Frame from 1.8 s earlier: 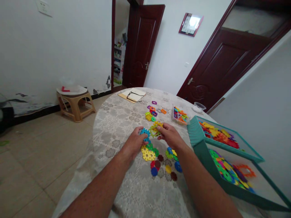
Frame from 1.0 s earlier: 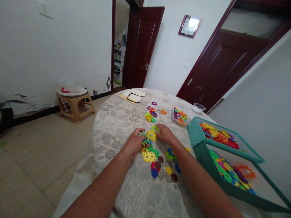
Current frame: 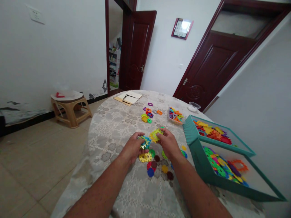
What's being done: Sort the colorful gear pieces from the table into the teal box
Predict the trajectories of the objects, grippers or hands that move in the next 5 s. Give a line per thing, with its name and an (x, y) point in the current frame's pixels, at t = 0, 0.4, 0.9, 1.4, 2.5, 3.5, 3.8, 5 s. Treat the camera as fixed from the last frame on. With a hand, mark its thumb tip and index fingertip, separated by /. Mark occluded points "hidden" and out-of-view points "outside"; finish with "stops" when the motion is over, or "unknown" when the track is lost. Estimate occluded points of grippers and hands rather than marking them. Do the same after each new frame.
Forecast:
handful of blue, yellow and green gears: (145, 143) (149, 143) (151, 140) (153, 144) hidden hidden hidden hidden
red round gear: hidden (183, 163) (183, 163) (183, 163) (183, 163) (167, 146) (169, 142) (169, 142)
left hand: (147, 141)/(145, 134) (150, 134)/(149, 136) (153, 136)/(151, 133) (156, 135)/(154, 131) (140, 160)/(145, 142) (153, 149)/(156, 141) (148, 157)/(148, 145) (158, 155)/(156, 143)
right hand: (157, 134)/(158, 130) (149, 139)/(148, 136) (152, 138)/(154, 130) (152, 149)/(150, 137) (204, 136)/(199, 132) (172, 147)/(170, 142) (182, 155)/(179, 151) (170, 147)/(175, 140)

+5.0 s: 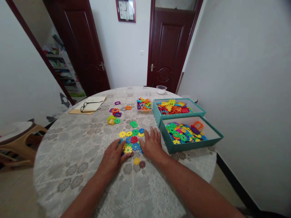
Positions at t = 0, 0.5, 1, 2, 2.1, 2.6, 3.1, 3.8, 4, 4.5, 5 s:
handful of yellow and blue gears: hidden hidden hidden (133, 149) (133, 149) (134, 151) (132, 152) (131, 152) (131, 151) (137, 143) (178, 122)
left hand: (129, 153)/(126, 142) (132, 151)/(130, 140) (130, 151)/(132, 142) (122, 144)/(123, 145) (122, 145)/(124, 145) (128, 154)/(130, 148) (133, 157)/(132, 147) (127, 154)/(133, 143) (129, 152)/(134, 144) (125, 147)/(126, 144) (120, 144)/(120, 143)
right hand: (140, 140)/(144, 131) (142, 143)/(139, 137) (137, 150)/(133, 143) (145, 155)/(145, 148) (145, 155)/(145, 149) (140, 152)/(134, 142) (139, 152)/(135, 146) (131, 159)/(128, 150) (131, 157)/(126, 148) (135, 143)/(135, 144) (178, 123)/(178, 123)

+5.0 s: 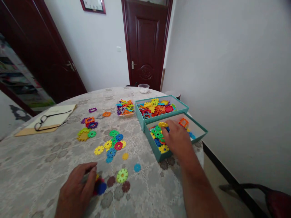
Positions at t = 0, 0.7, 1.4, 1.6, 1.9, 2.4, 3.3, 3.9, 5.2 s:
lime green round gear: (122, 176) (122, 176) (122, 176) (122, 176) (122, 176) (122, 176) (111, 187) hidden hidden
stack of mixed-color small gears: hidden hidden (97, 188) (97, 188) (97, 188) (97, 188) (101, 187) (112, 182) (113, 183)
small light blue gear: (137, 168) (137, 168) (137, 168) (137, 168) (133, 166) (129, 172) (126, 174) hidden hidden
left hand: (94, 170)/(95, 167) (94, 169)/(94, 168) (78, 169)/(84, 167) (80, 168)/(85, 168) (81, 168)/(86, 168) (86, 167)/(91, 167) (98, 196)/(104, 181) (108, 194)/(113, 181) (112, 188)/(112, 185)
right hand: (164, 127)/(163, 127) (128, 176)/(118, 174) (127, 178)/(122, 173) (133, 161)/(127, 161) (132, 172)/(129, 169) (127, 183)/(117, 179) (120, 187)/(116, 185) (114, 191)/(110, 181) (117, 185)/(115, 186)

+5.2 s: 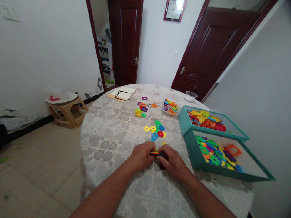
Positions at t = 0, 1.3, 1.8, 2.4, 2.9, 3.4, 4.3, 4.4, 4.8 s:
stack of mixed-color small gears: (156, 154) (204, 133) (214, 140) hidden hidden hidden hidden hidden hidden
small yellow gear: (164, 144) (164, 144) (164, 144) (164, 144) (165, 144) (164, 144) (159, 152) hidden hidden
small brown gear: (168, 164) (168, 164) (168, 164) (164, 157) (161, 152) (158, 148) hidden hidden hidden
left hand: (153, 156)/(153, 155) (165, 164)/(164, 153) (165, 163)/(163, 155) (163, 159)/(164, 158) (156, 155)/(160, 151) (155, 151)/(160, 147) (159, 149)/(164, 146) (162, 152)/(167, 150) (155, 146)/(157, 144)
right hand: (159, 157)/(158, 156) (204, 138)/(204, 136) (209, 139)/(209, 134) (197, 146)/(191, 142) (168, 147)/(164, 141) (166, 146)/(164, 142) (162, 141)/(156, 146) (162, 139)/(156, 149) (162, 149)/(158, 146)

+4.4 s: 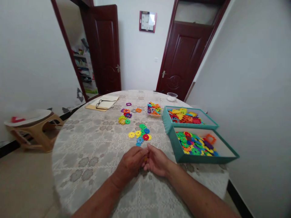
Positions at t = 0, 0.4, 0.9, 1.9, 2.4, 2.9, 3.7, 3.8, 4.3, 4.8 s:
orange square gear: (138, 110) (138, 110) (138, 110) (138, 110) (138, 110) (138, 110) (146, 117) (147, 117) (150, 137) (150, 137)
purple rectangular gear: (129, 104) (129, 104) (129, 104) (129, 104) (129, 104) (136, 116) (139, 123) (139, 124) (143, 132) (143, 132)
bunch of purple, red and orange gears: (126, 113) (126, 113) (126, 113) (126, 113) (126, 113) (125, 122) hidden hidden hidden (127, 144)
lime green square gear: hidden hidden (122, 119) hidden hidden (120, 128) (118, 132) stops
dark yellow square gear: (122, 121) (122, 121) (122, 121) hidden hidden (113, 131) (146, 136) stops
left hand: (146, 157)/(151, 153) (139, 152)/(141, 150) (138, 152)/(140, 153) (135, 108)/(129, 103) (139, 109)/(135, 106) (144, 125)/(142, 122) (152, 125)/(148, 119) (153, 128)/(149, 121) (145, 147)/(147, 143) (128, 141)/(122, 133)
right hand: (147, 144)/(141, 154) (146, 153)/(142, 151) (189, 134)/(190, 127) unknown

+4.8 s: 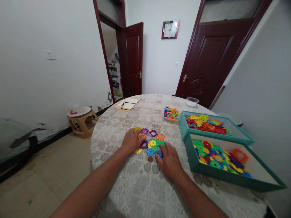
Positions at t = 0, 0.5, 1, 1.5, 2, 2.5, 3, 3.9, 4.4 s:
bunch of purple, red and orange gears: (142, 141) (151, 142) (150, 143) (148, 138) (158, 146) (166, 145) (164, 144) (158, 150) (206, 121)
lime green square gear: (137, 130) (147, 130) stops
left hand: (143, 138)/(139, 131) (150, 142)/(154, 137) (150, 149)/(151, 143) (148, 137)/(146, 140) (158, 147)/(156, 150) (147, 151)/(148, 144) (151, 146)/(151, 134) (155, 143)/(157, 146) (145, 137)/(146, 138)
right hand: (158, 155)/(159, 145) (163, 151)/(161, 149) (172, 141)/(169, 144) (167, 145)/(166, 144) (159, 151)/(157, 147) (165, 146)/(166, 147) (163, 144)/(165, 147) (157, 151)/(157, 150) (206, 122)/(206, 123)

